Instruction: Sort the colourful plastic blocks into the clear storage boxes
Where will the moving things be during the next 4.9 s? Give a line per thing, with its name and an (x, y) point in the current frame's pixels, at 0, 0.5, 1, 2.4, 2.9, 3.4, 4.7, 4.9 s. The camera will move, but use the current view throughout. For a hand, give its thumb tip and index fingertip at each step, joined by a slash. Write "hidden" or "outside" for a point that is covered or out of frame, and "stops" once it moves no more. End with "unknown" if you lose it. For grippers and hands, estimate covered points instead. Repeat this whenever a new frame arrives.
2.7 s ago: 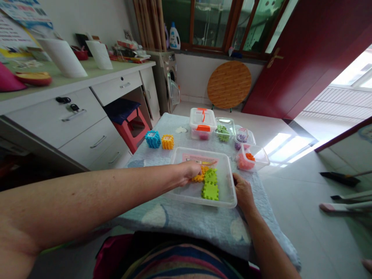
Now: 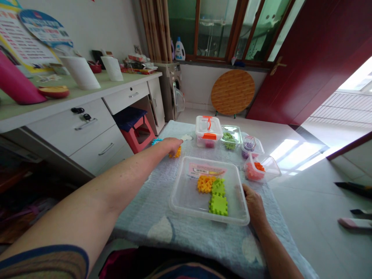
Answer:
yellow block with white window: (177, 150) (177, 149) (181, 141) (197, 203) (192, 202) (196, 203) (203, 203) (203, 203)
left hand: (172, 157)/(182, 144) (171, 156)/(179, 149) (177, 149)/(184, 140) (189, 204)/(201, 204) (204, 204)/(204, 196) (203, 203)/(206, 197) (206, 202)/(219, 195) (207, 199)/(218, 187)

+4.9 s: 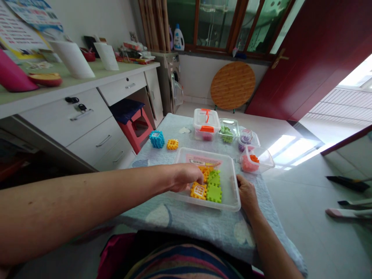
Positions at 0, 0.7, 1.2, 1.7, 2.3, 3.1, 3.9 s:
yellow toothed block: (173, 144) hidden hidden hidden hidden (196, 163) hidden
left hand: (202, 187)/(213, 176) (179, 151)/(184, 141) (177, 153)/(177, 149) (181, 154)/(180, 149) (181, 156)/(178, 152) (187, 165)/(204, 156) (196, 173)/(198, 172)

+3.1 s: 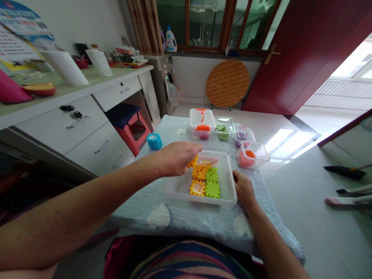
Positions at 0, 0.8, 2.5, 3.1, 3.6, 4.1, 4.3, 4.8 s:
yellow toothed block: (192, 162) hidden (186, 172) (186, 172) (186, 172) (186, 172) (186, 172) hidden
blue block with white window: (153, 137) (153, 137) (153, 137) (155, 137) (155, 135) (154, 132) (154, 131) (189, 177)
left hand: (183, 164)/(199, 154) (194, 171)/(196, 170) (186, 153)/(193, 154) (151, 148)/(161, 132) unknown

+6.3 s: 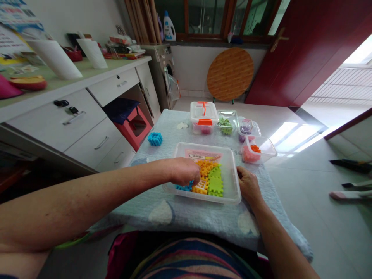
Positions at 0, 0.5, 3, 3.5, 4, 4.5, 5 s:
blue toothed block: (155, 137) (155, 137) (157, 137) (156, 126) (193, 165) (192, 167) (197, 167)
left hand: (186, 181)/(192, 188) (189, 182)/(190, 186) (153, 144)/(156, 137) (155, 135)/(157, 124) (187, 171)/(190, 162) (189, 170)/(190, 163) (188, 168)/(189, 166)

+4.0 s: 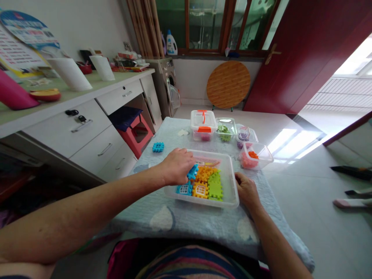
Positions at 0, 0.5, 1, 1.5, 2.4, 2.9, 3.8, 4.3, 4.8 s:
left hand: (187, 176)/(190, 168) (190, 175)/(191, 169) (189, 174)/(189, 172) (194, 177)/(194, 175) (195, 177)/(196, 172) unknown

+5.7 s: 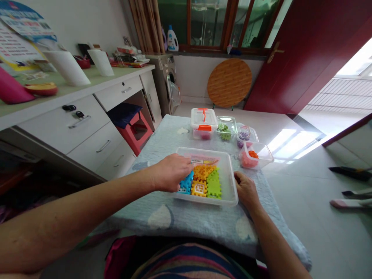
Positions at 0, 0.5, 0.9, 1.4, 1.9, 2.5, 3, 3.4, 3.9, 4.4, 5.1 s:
large clear storage box: (204, 176) (204, 176) (204, 176) (201, 175) (201, 175) (200, 173) (200, 166) (194, 173) (185, 170) (189, 162) (176, 161)
yellow block with white window: (199, 188) (199, 188) (199, 188) (199, 189) (200, 189) (199, 184) (196, 177) (187, 180) (178, 175) (177, 167) (172, 166)
yellow toothed block: (201, 172) (201, 172) (201, 172) (201, 171) (201, 171) (203, 170) (204, 165) (200, 171) (193, 175) (193, 172) (187, 171)
blue toothed block: (186, 168) (186, 168) (186, 168) (185, 166) (185, 165) (189, 163) (192, 156) (191, 158) (191, 158) (193, 156) (189, 154)
blue toothed block: (187, 181) (187, 183) (184, 184) (183, 183) (183, 183) (184, 177) (184, 167) (178, 166) (177, 160) (180, 153) (177, 153)
left hand: (178, 184)/(186, 178) (179, 187)/(188, 178) (171, 169)/(173, 153) (173, 195)/(173, 160) (184, 202)/(182, 168) (185, 191)/(183, 168) (176, 174)/(177, 165) (168, 168)/(172, 166) (167, 169)/(170, 157) (167, 168)/(171, 158) (160, 173)/(161, 166)
right hand: (232, 178)/(228, 179) (232, 178)/(228, 179) (232, 178)/(228, 179) (231, 178)/(229, 182) (230, 178)/(229, 184) (229, 178)/(227, 180) (237, 160)/(226, 160) (224, 169)/(215, 172) (210, 175)/(202, 179) (212, 176)/(203, 176) (196, 176)/(193, 175)

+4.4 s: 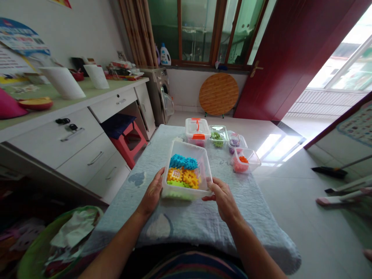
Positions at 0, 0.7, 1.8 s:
large clear storage box: (187, 170) (175, 170) hidden
left hand: (165, 176)/(168, 167) (159, 181)/(159, 175) unknown
right hand: (208, 181)/(200, 182) (193, 182)/(190, 182) (195, 179)/(196, 171)

